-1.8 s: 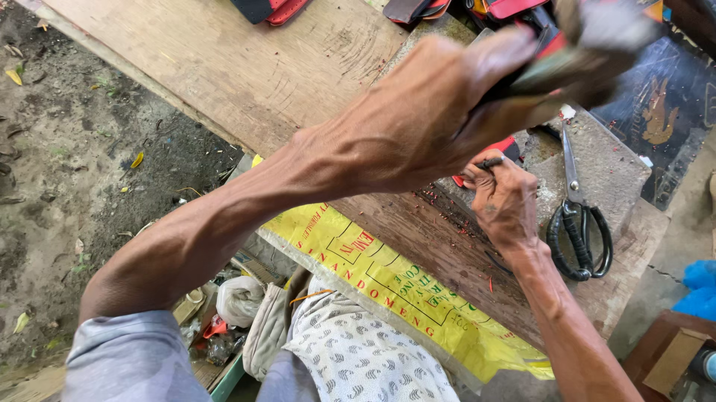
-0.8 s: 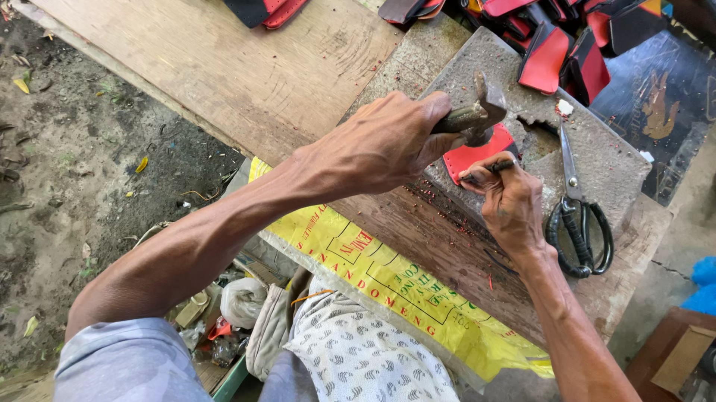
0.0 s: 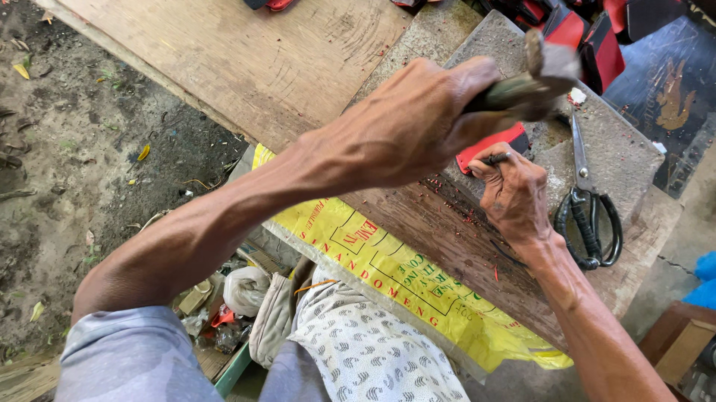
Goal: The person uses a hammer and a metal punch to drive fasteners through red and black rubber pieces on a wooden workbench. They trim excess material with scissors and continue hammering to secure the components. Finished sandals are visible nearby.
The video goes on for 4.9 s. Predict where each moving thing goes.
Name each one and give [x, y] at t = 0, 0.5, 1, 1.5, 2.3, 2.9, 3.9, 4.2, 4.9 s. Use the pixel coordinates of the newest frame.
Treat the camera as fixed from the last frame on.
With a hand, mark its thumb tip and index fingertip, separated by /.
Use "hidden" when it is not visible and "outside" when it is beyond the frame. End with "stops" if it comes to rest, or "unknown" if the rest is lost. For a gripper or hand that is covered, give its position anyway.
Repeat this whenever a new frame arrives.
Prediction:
metal hammer with dark handle: [506, 94] [545, 27] [444, 109] [453, 140] [425, 209] [371, 201] [602, 42] [592, 55] [539, 23]
thin metal punch: [490, 161] [500, 155] [509, 149] [522, 146] [505, 163] [503, 162] hidden hidden [493, 132]
left hand: [506, 122]/[478, 105] [537, 92]/[571, 53] [455, 140]/[441, 115] [452, 142]/[456, 137] [419, 207]/[418, 204] [361, 205]/[381, 193] [557, 116]/[560, 72] [557, 116]/[561, 77] [523, 72]/[548, 17]
right hand: [475, 161]/[483, 164] [494, 161]/[490, 163] [494, 141]/[501, 152] [525, 138]/[516, 148] [495, 158]/[494, 162] [484, 157]/[487, 161] [494, 161]/[494, 166] [493, 160]/[494, 164] [483, 130]/[485, 141]

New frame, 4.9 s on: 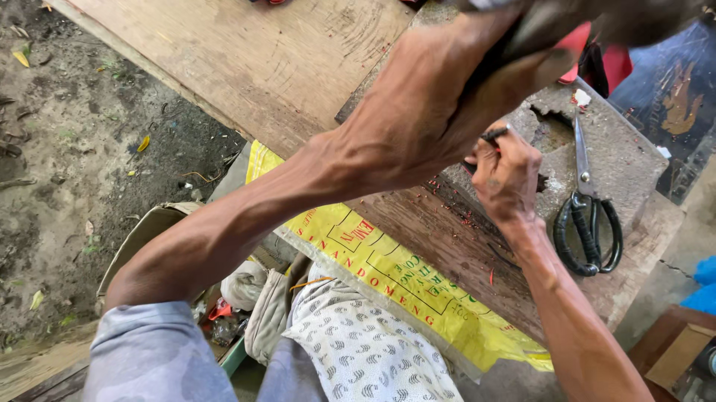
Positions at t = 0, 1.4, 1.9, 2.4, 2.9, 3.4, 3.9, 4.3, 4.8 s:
metal hammer with dark handle: [537, 28] [447, 119] [445, 121] [524, 58] [489, 93] [466, 116] [443, 137] stops
thin metal punch: [492, 135] [501, 153] [501, 153] [499, 145] [505, 147] [511, 148] [539, 151] [511, 158] [508, 155]
left hand: [521, 76]/[546, 22] [447, 132]/[433, 119] [447, 136]/[434, 120] [522, 82]/[512, 74] [540, 92]/[528, 71] [472, 127]/[443, 138] [445, 147]/[433, 136] stops
right hand: [483, 133]/[485, 143] [491, 148]/[489, 153] [489, 146]/[489, 152] [483, 143]/[481, 152] [484, 158]/[488, 169] [496, 136]/[495, 147] [537, 137]/[523, 144] [500, 153]/[493, 160] [494, 149]/[490, 159]

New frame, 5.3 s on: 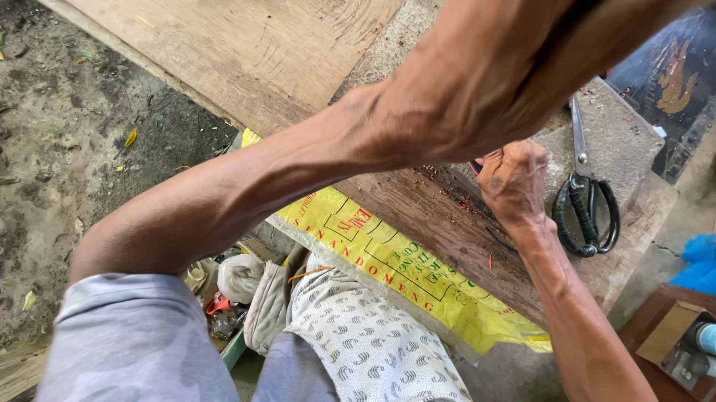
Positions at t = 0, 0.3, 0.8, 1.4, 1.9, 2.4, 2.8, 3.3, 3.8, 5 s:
metal hammer with dark handle: [478, 104] [508, 96] [510, 114] [478, 99] [617, 12] [509, 94] [462, 78] [455, 82] [438, 73] hidden
thin metal punch: [500, 139] [499, 140] [502, 141] [506, 143] [511, 143] [516, 144] [500, 120] [491, 124] [491, 128] hidden
red and black rubber piece: [475, 166] [475, 166] [475, 166] [475, 166] [475, 166] [475, 166] [473, 115] [463, 112] [455, 110] hidden
left hand: [526, 106]/[518, 94] [490, 116]/[488, 120] [501, 130]/[477, 118] [486, 121]/[456, 106] [572, 84]/[586, 56] [501, 114]/[479, 112] [449, 106]/[449, 89] [433, 110]/[449, 90] [420, 103]/[420, 76] [503, 101]/[491, 76]
right hand: [491, 142]/[496, 168] [482, 141]/[485, 145] [486, 140]/[492, 149] [494, 137]/[496, 145] [488, 151]/[489, 150] [504, 140]/[504, 147] [499, 113]/[489, 122] [479, 118]/[476, 127] [479, 117]/[473, 126] [465, 115]/[468, 131]

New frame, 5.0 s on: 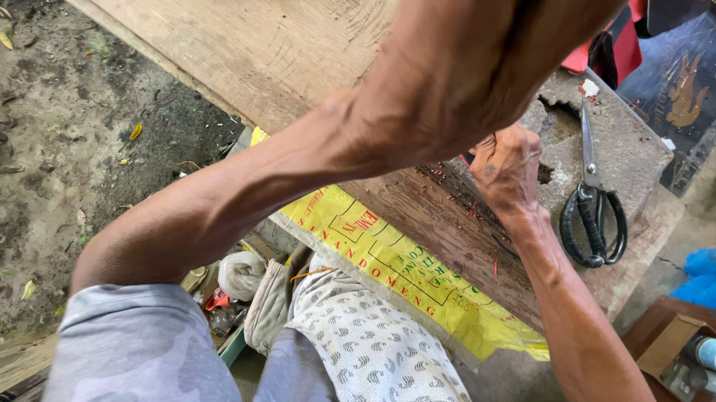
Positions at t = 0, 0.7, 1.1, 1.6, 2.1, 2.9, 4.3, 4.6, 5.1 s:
metal hammer with dark handle: hidden [489, 67] [495, 70] [469, 70] [459, 77] [478, 22] [485, 90] [477, 96] [507, 82]
thin metal punch: hidden [499, 129] [498, 128] [498, 146] [532, 148] [502, 135] [506, 133] [508, 136] [502, 137]
red and black rubber piece: hidden [473, 129] [473, 129] [475, 113] [476, 119] [478, 128] stops
left hand: [524, 107]/[512, 83] [489, 95]/[467, 81] [498, 98]/[478, 83] [468, 114]/[454, 73] [434, 108]/[436, 82] [485, 64]/[471, 30] [477, 111]/[455, 105] [481, 116]/[449, 104] [502, 103]/[473, 93]
right hand: [479, 120]/[480, 136] [487, 124]/[488, 132] [485, 124]/[485, 131] [478, 140]/[482, 144] [524, 137]/[518, 143] [486, 129]/[483, 140] [488, 126]/[490, 136] [496, 131]/[491, 137] [488, 135]/[483, 143]

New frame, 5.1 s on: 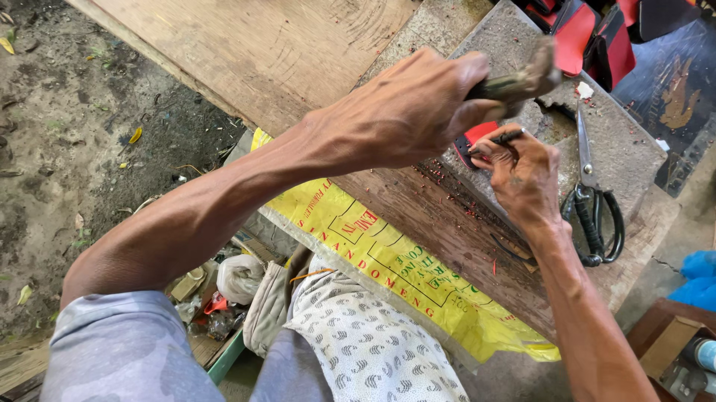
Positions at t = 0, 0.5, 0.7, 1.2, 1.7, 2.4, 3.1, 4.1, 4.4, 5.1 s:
metal hammer with dark handle: [501, 87] [590, 33] [633, 7] [445, 123] [428, 128] [433, 127] [520, 105] [601, 37] [585, 48] [481, 103]
thin metal punch: [498, 141] [502, 139] [504, 138] [509, 137] [514, 150] [511, 149] hidden [514, 142] [515, 144] [515, 138]
left hand: [496, 108]/[468, 98] [561, 69]/[542, 70] [526, 100]/[508, 99] [442, 134]/[425, 130] [425, 141]/[422, 132] [427, 142]/[423, 134] [512, 118]/[484, 118] [555, 87]/[592, 38] [564, 92]/[572, 55] [473, 128]/[463, 122]
right hand: [485, 139]/[480, 147] [485, 139]/[482, 150] [486, 143]/[486, 153] [506, 122]/[499, 139] [501, 145]/[497, 151] [494, 146]/[490, 152] [487, 142]/[488, 147] [494, 142]/[497, 152] [494, 142]/[491, 151] [485, 143]/[492, 147]

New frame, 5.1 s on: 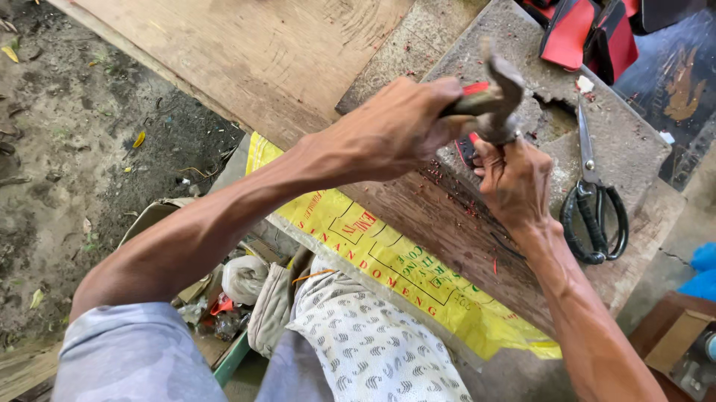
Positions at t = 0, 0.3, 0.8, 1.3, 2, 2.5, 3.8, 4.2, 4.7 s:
metal hammer with dark handle: [470, 104] [353, 80] [326, 90] stops
thin metal punch: [510, 136] [553, 147] [539, 162] [515, 158] [502, 169] [504, 162] [566, 104] [562, 152] [550, 169]
red and black rubber piece: [468, 140] [468, 140] [482, 109] outside outside outside stops
red and black rubber piece: hidden hidden outside outside outside outside [484, 114] [488, 145] [480, 178]
left hand: [465, 129]/[454, 123] [368, 80]/[372, 63] [491, 180]/[494, 121] outside outside outside [488, 133]/[481, 109] [487, 154]/[474, 83] [488, 149]/[499, 147]
right hand: [479, 142]/[487, 145] [549, 131]/[532, 151] [559, 134]/[543, 138] [521, 144]/[499, 156] [505, 156]/[493, 162] [505, 148]/[493, 156] [552, 110]/[533, 112] [536, 159]/[541, 142] [523, 168]/[526, 170]

